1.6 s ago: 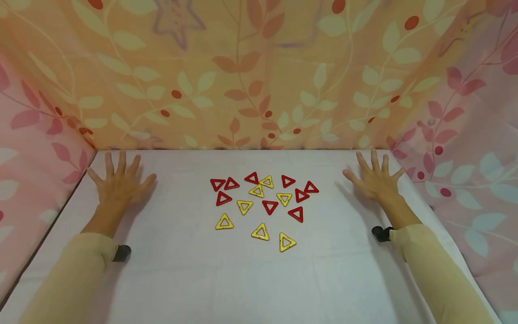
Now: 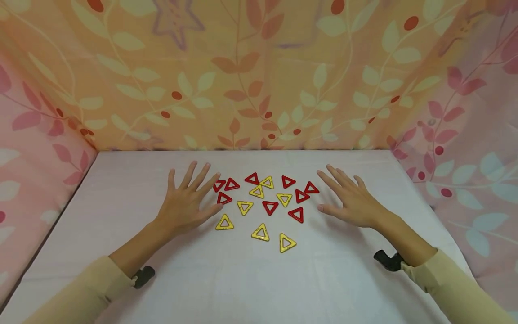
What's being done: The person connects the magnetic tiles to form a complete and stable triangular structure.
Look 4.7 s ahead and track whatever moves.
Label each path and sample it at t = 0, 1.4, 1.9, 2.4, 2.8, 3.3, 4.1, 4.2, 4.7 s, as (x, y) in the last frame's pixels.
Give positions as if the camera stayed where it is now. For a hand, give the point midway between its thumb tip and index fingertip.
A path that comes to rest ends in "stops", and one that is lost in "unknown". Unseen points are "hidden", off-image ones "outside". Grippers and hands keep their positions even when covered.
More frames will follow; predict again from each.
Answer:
yellow triangular magnetic tile with red back: (287, 243) (287, 243) (287, 243) (287, 243) (285, 242) (284, 240) (278, 238) stops
left hand: (218, 192) (254, 220) (259, 227) (261, 230) stops
right hand: (319, 190) (295, 226) (287, 238) (285, 240) (283, 243) (281, 242) (275, 239) stops

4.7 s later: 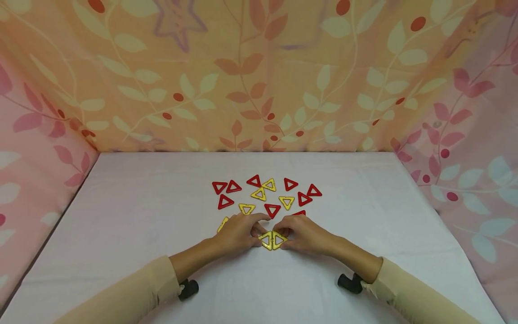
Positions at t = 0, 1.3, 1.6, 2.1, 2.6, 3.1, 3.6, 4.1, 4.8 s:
yellow triangular magnetic tile with red back: (223, 224) (223, 224) (223, 224) (223, 224) (223, 224) (223, 224) (225, 225) (227, 226) (235, 234)
left hand: (266, 233) (266, 232) (267, 232) (268, 230) (269, 227) (268, 227) (252, 220) (229, 219) (234, 230)

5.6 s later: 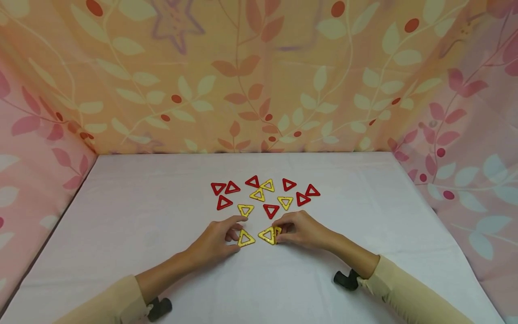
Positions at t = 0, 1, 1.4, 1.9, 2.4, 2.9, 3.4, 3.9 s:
yellow triangular magnetic tile with red back: (245, 238) (253, 240) (253, 241) (254, 243) (256, 244) (259, 245) stops
left hand: (244, 236) (252, 239) (252, 239) (254, 242) (256, 243) stops

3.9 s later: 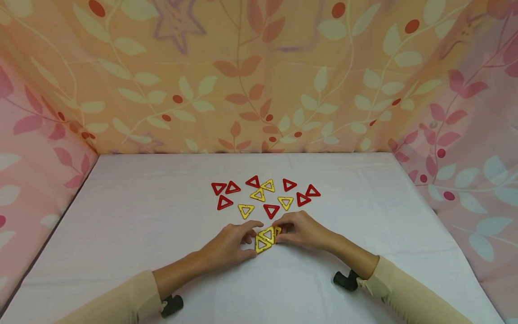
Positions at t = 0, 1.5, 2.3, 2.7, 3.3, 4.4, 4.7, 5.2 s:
yellow triangular magnetic tile with red back: (277, 233) (276, 234) (275, 234) (274, 235) (272, 235) (268, 235) stops
yellow triangular magnetic tile with red back: (261, 245) (267, 238) (265, 236) (266, 236) (266, 235) (261, 232) stops
left hand: (260, 242) (265, 232) (264, 232) (265, 236) (266, 236) (266, 235) (264, 235) (262, 235)
right hand: (272, 236) (271, 237) (271, 238) (272, 237) (270, 237) (268, 241) (270, 245) (288, 224)

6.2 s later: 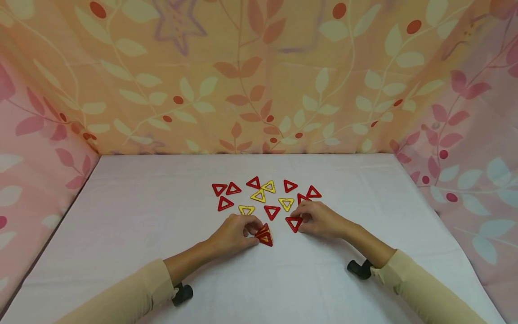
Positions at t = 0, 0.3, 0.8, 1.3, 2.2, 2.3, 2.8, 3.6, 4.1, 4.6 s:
red triangular magnetic tile: (294, 223) (291, 226) (289, 229) (286, 230) (279, 233) (279, 233) (278, 234) (277, 233) (275, 232) (272, 232)
right hand: (293, 225) (290, 228) (287, 230) (283, 232) (277, 234) (277, 234) (276, 234) (275, 233) (272, 231) (269, 232)

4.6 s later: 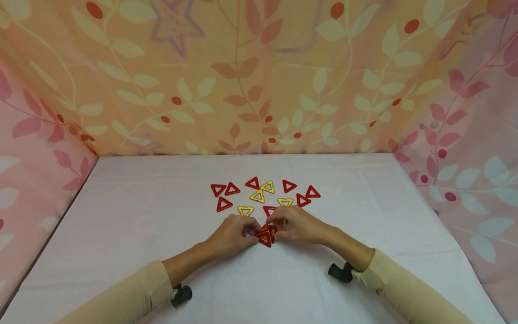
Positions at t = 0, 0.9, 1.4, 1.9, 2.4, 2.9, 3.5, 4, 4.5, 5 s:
yellow triangular magnetic tile with red back: (265, 234) (265, 236) (266, 236) (266, 236) (268, 236) (269, 242) (269, 246) stops
red triangular magnetic tile: (271, 232) (268, 233) (267, 233) (267, 233) (266, 235) (266, 239) (266, 244) stops
left hand: (259, 238) (259, 238) (260, 239) (260, 239) (260, 239) (260, 241) (255, 232) (243, 211) (245, 211) (248, 214)
right hand: (268, 232) (264, 234) (264, 234) (265, 234) (267, 236) (269, 242) (276, 229) (272, 215) (269, 215) (268, 217)

